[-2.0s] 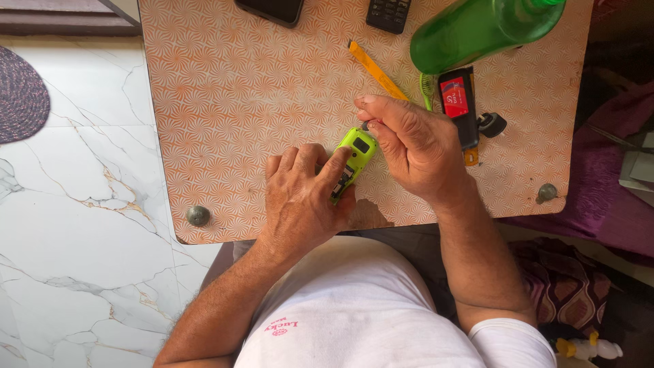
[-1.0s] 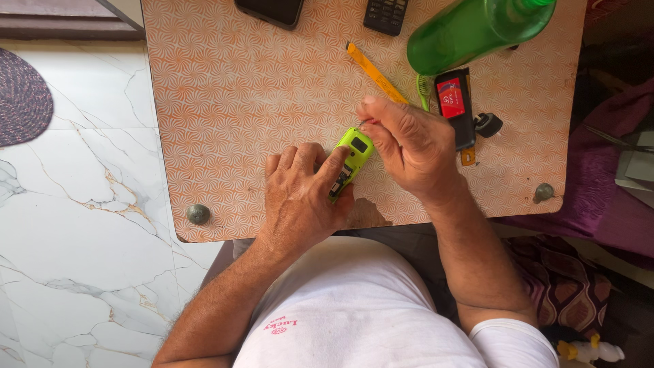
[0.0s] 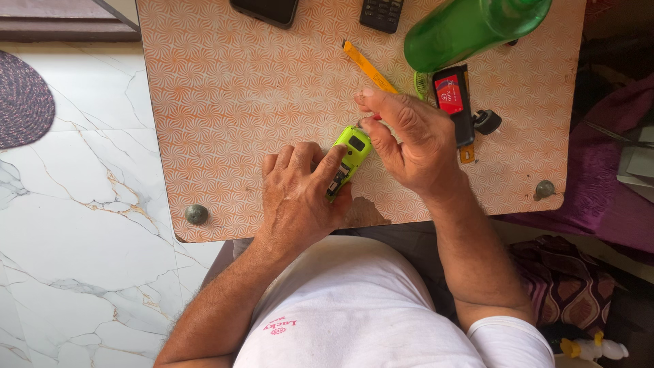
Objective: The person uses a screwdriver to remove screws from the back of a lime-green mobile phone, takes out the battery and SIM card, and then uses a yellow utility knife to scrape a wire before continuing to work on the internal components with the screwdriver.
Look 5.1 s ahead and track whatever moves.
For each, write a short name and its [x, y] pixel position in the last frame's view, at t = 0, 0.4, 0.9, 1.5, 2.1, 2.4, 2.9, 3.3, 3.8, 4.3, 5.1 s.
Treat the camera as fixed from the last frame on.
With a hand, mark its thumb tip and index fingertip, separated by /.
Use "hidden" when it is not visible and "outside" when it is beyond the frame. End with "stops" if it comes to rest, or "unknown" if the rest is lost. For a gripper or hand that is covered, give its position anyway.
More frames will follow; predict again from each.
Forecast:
red precision screwdriver: [371, 120] [372, 118] [373, 118] [373, 119] [369, 116] [366, 120] [506, 134] [500, 128] [501, 129] [435, 143] [423, 155]
left hand: [343, 186]/[342, 147] [343, 186]/[342, 147] [343, 186]/[342, 147] [342, 185]/[341, 146] [343, 184]/[342, 146] [342, 183]/[341, 146] [351, 183]/[336, 134] [345, 185]/[328, 133] [337, 182]/[342, 161] [375, 178]/[373, 161] [364, 172]/[357, 167]
right hand: [363, 119]/[367, 93] [364, 116]/[368, 90] [365, 116]/[368, 96] [360, 118]/[370, 101] [362, 116]/[362, 91] [359, 123]/[362, 100] [499, 129]/[536, 107] [486, 124]/[519, 103] [496, 126]/[537, 105] [449, 136]/[479, 100] [427, 155]/[464, 124]

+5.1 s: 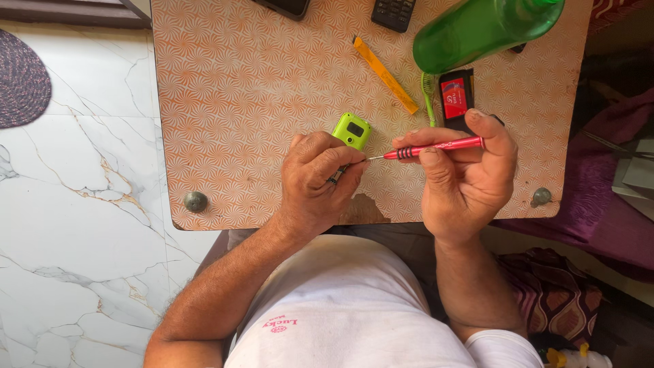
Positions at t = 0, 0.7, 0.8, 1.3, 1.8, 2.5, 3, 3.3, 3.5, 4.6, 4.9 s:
red precision screwdriver: [427, 149] [421, 150] [421, 149] [417, 129] [416, 128] [411, 124] [402, 124] [394, 126] [392, 128] [393, 130] [383, 133]
left hand: [366, 165]/[360, 159] [361, 162]/[357, 159] [363, 160]/[355, 145] [345, 186]/[343, 143] [345, 185]/[342, 144] stops
right hand: [430, 149]/[469, 120] [419, 150]/[457, 126] [420, 150]/[457, 126] [416, 130]/[445, 109] [412, 128]/[441, 105] [405, 124]/[433, 98] [395, 120]/[410, 97] [393, 125]/[404, 102] [393, 129]/[395, 107] [382, 132]/[394, 111] [379, 140]/[387, 123]

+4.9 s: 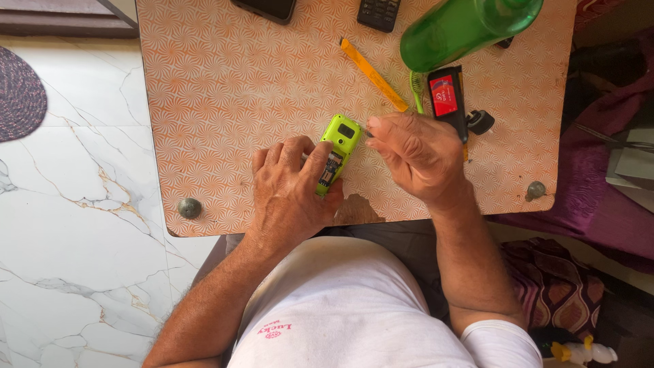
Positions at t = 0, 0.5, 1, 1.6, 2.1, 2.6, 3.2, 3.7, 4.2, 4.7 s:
red precision screwdriver: [371, 134] [373, 132] [371, 131] [379, 126] [380, 126] [376, 128] [384, 125] [376, 127] [383, 124] [382, 123]
right hand: [368, 141]/[373, 124] [375, 133]/[376, 113] [378, 131]/[375, 115] [383, 123]/[387, 104] [374, 127]/[383, 105] [376, 130]/[383, 109] [378, 125]/[387, 101] [380, 123]/[384, 102] [379, 123]/[385, 99] [376, 118]/[385, 95]

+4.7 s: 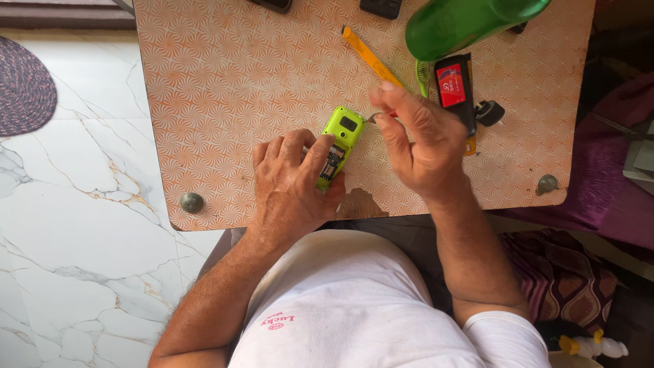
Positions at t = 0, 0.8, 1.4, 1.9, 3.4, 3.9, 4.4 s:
red precision screwdriver: [384, 117] [376, 118] [388, 114] [500, 122] [472, 135] [376, 163] [387, 164]
left hand: [336, 177]/[332, 139] [336, 177]/[331, 140] [335, 175]/[331, 136] [345, 181]/[334, 135] [328, 173]/[337, 164] [340, 174]/[335, 152] [331, 166]/[324, 161]
right hand: [378, 111]/[387, 87] [378, 109]/[383, 94] [381, 109]/[391, 86] [498, 111]/[530, 94] [473, 131]/[514, 107] [374, 164]/[389, 140] [386, 161]/[403, 137]

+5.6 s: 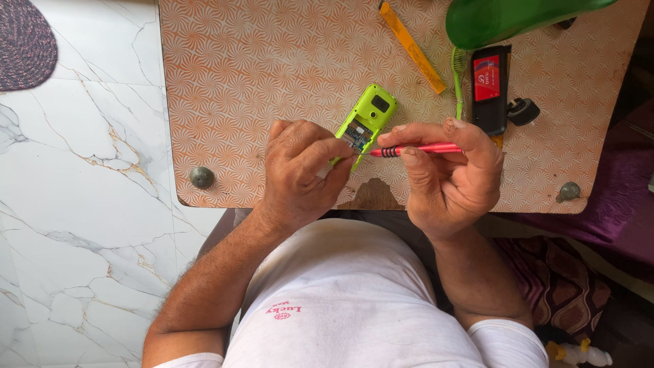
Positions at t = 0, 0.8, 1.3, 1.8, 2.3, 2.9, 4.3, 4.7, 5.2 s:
red precision screwdriver: [415, 150] [395, 117] [389, 116] [385, 115] [369, 114] [365, 119] [385, 120] [378, 121] [384, 121]
lime-green mobile phone: [364, 125] [364, 133] stops
left hand: [356, 155]/[348, 151] [359, 168]/[346, 129] [359, 169]/[346, 129] [352, 170]/[345, 132] [350, 167]/[344, 132] stops
right hand: [409, 149]/[453, 122] [391, 114]/[413, 95] [382, 112]/[401, 93] [378, 116]/[395, 89] [367, 116]/[375, 90] [371, 121]/[371, 105] [385, 118]/[394, 99] [381, 128]/[394, 102] [379, 124]/[390, 101]

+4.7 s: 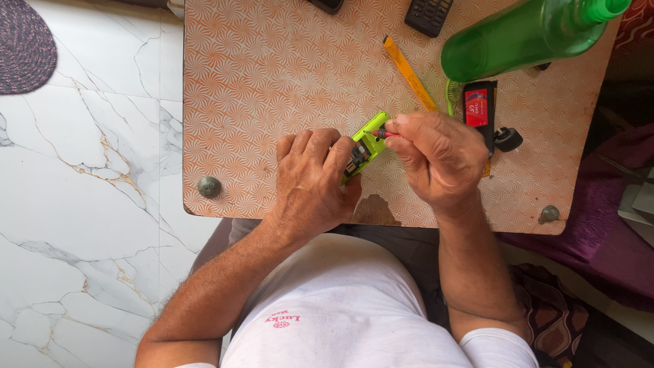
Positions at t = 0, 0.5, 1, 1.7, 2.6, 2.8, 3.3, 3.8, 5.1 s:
red precision screwdriver: [386, 134] [392, 134] [391, 133] [389, 127] [377, 128] [378, 128] [380, 128] [382, 125] [536, 176]
left hand: [348, 174]/[351, 144] [350, 176]/[351, 144] [349, 175]/[350, 143] [350, 175]/[349, 141] [350, 176]/[348, 146] [351, 177]/[347, 147] [350, 175]/[346, 145] [349, 173]/[346, 141] [342, 157]/[346, 135]
right hand: [388, 140]/[402, 117] [387, 137]/[399, 116] [392, 132]/[399, 115] [379, 130]/[393, 97] [378, 126]/[385, 105] [376, 128]/[389, 102] [375, 124]/[383, 105] [366, 128]/[381, 104] [537, 169]/[573, 157]

